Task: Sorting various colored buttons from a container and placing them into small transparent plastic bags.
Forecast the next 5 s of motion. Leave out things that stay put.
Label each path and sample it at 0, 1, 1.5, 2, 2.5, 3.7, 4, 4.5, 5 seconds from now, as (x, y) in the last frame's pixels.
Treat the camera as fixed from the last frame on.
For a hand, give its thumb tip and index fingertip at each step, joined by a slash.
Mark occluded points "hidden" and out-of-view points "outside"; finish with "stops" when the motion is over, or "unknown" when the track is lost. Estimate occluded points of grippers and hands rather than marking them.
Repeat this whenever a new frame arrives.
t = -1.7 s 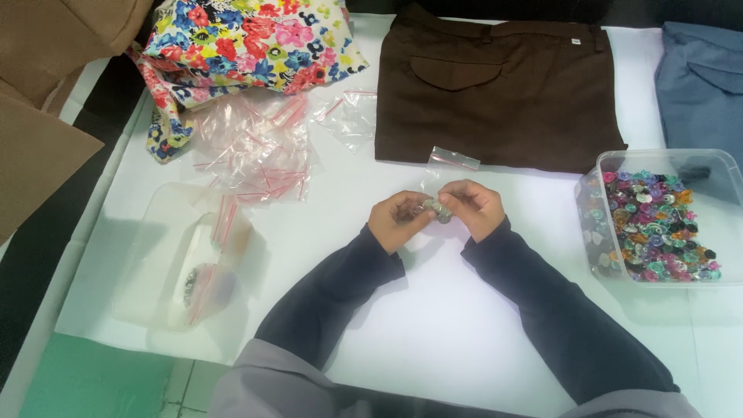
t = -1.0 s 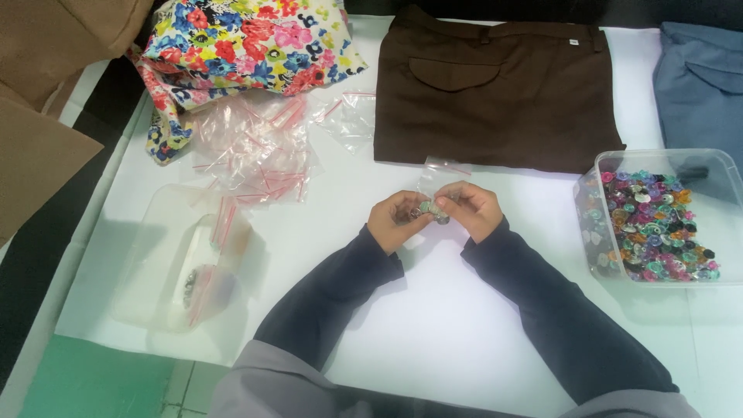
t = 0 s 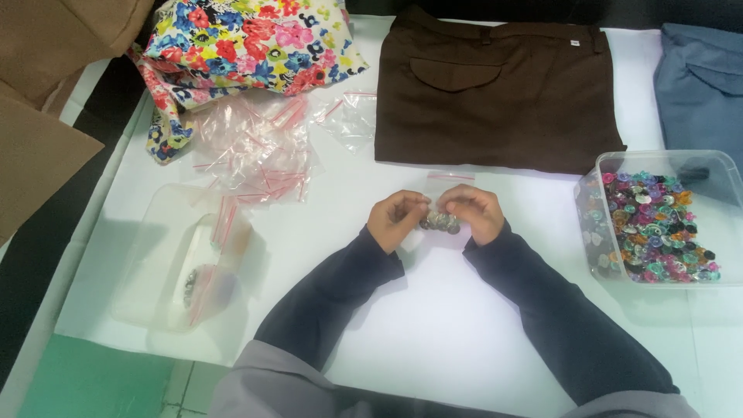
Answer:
small zip bag of grey-green buttons: (441, 211) (428, 224) (428, 223) (429, 225) (428, 228) (425, 231) (417, 236) (288, 251) (133, 227)
left hand: (427, 206)/(430, 200) (412, 192)/(410, 192) (413, 193)/(412, 196) (420, 199)/(416, 197) (426, 206)/(423, 200) (424, 203)/(423, 202) (417, 210)/(417, 209) (279, 253)/(279, 249) (131, 239)/(121, 244)
right hand: (444, 200)/(438, 203) (447, 190)/(439, 193) (446, 188)/(444, 197) (438, 195)/(440, 196) (434, 200)/(435, 200) (430, 204)/(427, 202) (419, 209)/(419, 206) (304, 230)/(297, 227) (144, 197)/(140, 199)

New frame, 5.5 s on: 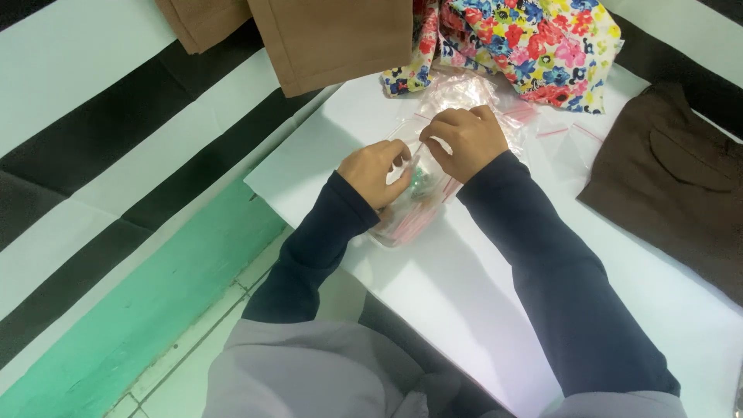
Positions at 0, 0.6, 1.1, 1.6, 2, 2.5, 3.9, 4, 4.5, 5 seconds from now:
small zip bag of grey-green buttons: (416, 168) (422, 179) (426, 179) (429, 181) (431, 179) (433, 172) (438, 182) stops
left hand: (409, 172)/(406, 160) (412, 173)/(413, 169) (412, 181)/(417, 164) (415, 188)/(420, 170) (421, 189)/(429, 169) (423, 177)/(428, 154) (520, 255)/(524, 225) (544, 265)/(553, 238) (664, 326)/(687, 292) outside
right hand: (430, 140)/(427, 139) (468, 162)/(445, 156) (472, 188)/(453, 159) (470, 184)/(459, 152) (473, 183)/(459, 160) (476, 183)/(466, 161) (520, 263)/(521, 240) (542, 271)/(543, 250) (652, 333)/(666, 316) outside

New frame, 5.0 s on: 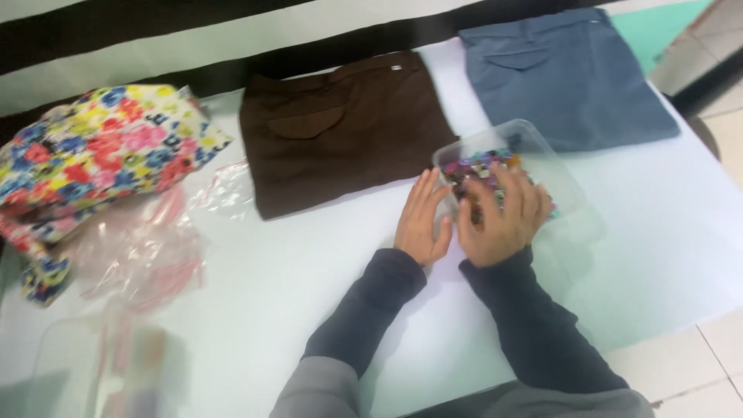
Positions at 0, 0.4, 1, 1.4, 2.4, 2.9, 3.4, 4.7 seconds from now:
left hand: (447, 216)/(449, 185) (483, 213)/(479, 166) (481, 210)/(465, 185) (487, 200)/(467, 189) (479, 196)/(470, 166) (471, 187)/(466, 170) (481, 195)/(476, 187) (484, 186)/(481, 173)
right hand: (464, 197)/(470, 185) (486, 191)/(485, 166) (479, 196)/(480, 171) (487, 191)/(486, 172) (510, 178)/(494, 159) (510, 167)/(503, 155) (493, 187)/(492, 179) (486, 170)/(488, 169)

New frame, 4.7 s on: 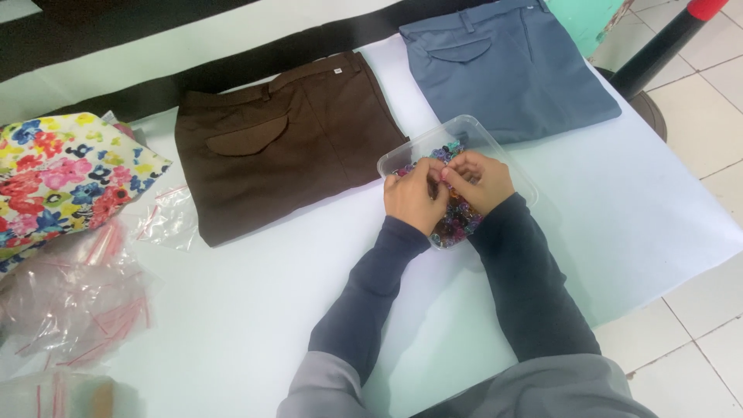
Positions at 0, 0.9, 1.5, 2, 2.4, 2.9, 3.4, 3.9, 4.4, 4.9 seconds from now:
pink button: (442, 174) (358, 260) (333, 251) stops
left hand: (443, 187)/(439, 174) (362, 258)/(360, 256) (338, 259)/(333, 245) (334, 255)/(332, 247) (312, 253)/(301, 235) (348, 265)/(342, 253) (453, 230)/(454, 228) (473, 223)/(436, 181) (449, 215)/(433, 198) (445, 206)/(434, 188)
right hand: (444, 170)/(446, 169) (369, 275)/(357, 273) (347, 255)/(341, 240) (342, 252)/(340, 243) (343, 252)/(338, 230) (358, 259)/(354, 261) (447, 152)/(463, 126) (432, 174)/(433, 160) (430, 175)/(431, 178) (434, 164)/(439, 167)

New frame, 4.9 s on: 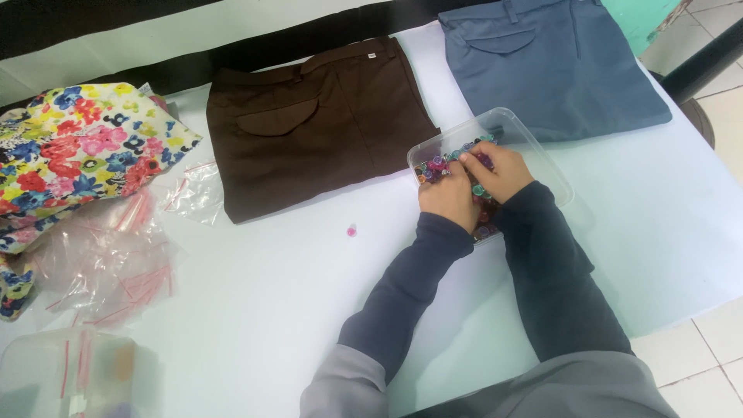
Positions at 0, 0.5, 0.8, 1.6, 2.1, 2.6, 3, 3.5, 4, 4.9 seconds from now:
pink button: (352, 231) (352, 231) (352, 231) (352, 231) (352, 231) (352, 231) (352, 231) (352, 231) (340, 234) (334, 219)
pink button: hidden hidden hidden hidden hidden (467, 157) (459, 154) (417, 179) (351, 227) (349, 213)
left hand: (469, 200)/(459, 180) (471, 185)/(464, 174) (475, 175)/(463, 178) (477, 172)/(464, 150) (463, 171)/(460, 163) (462, 162)/(456, 150) (456, 159)/(452, 156) (419, 185)/(416, 175) (343, 239)/(340, 237) (336, 227)/(337, 220)
right hand: (462, 155)/(466, 159) (477, 135)/(472, 142) (488, 140)/(471, 142) (486, 165)/(467, 134) (474, 153)/(463, 139) (474, 159)/(464, 141) (467, 158)/(459, 150) (424, 181)/(421, 172) (358, 245)/(351, 227) (349, 218)/(348, 209)

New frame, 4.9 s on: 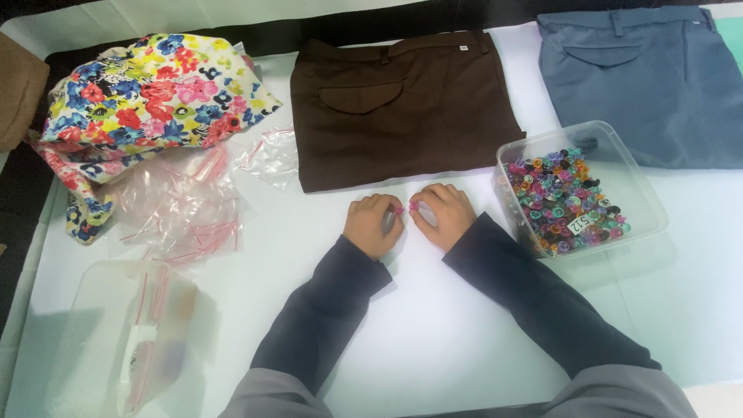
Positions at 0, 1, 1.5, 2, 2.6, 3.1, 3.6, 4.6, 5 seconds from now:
left hand: (398, 219)/(400, 211) (400, 220)/(399, 208) (398, 221)/(398, 206) (404, 222)/(402, 204) (507, 234)/(522, 225) (546, 218)/(532, 193) (539, 211)/(529, 194) (547, 201)/(534, 187) (555, 198)/(541, 180)
right hand: (412, 212)/(412, 203) (413, 213)/(412, 204) (413, 213)/(413, 203) (424, 218)/(427, 195) (535, 171)/(550, 151) (544, 168)/(530, 173) (540, 171)/(531, 175) (563, 149)/(561, 158) (587, 143)/(561, 162)

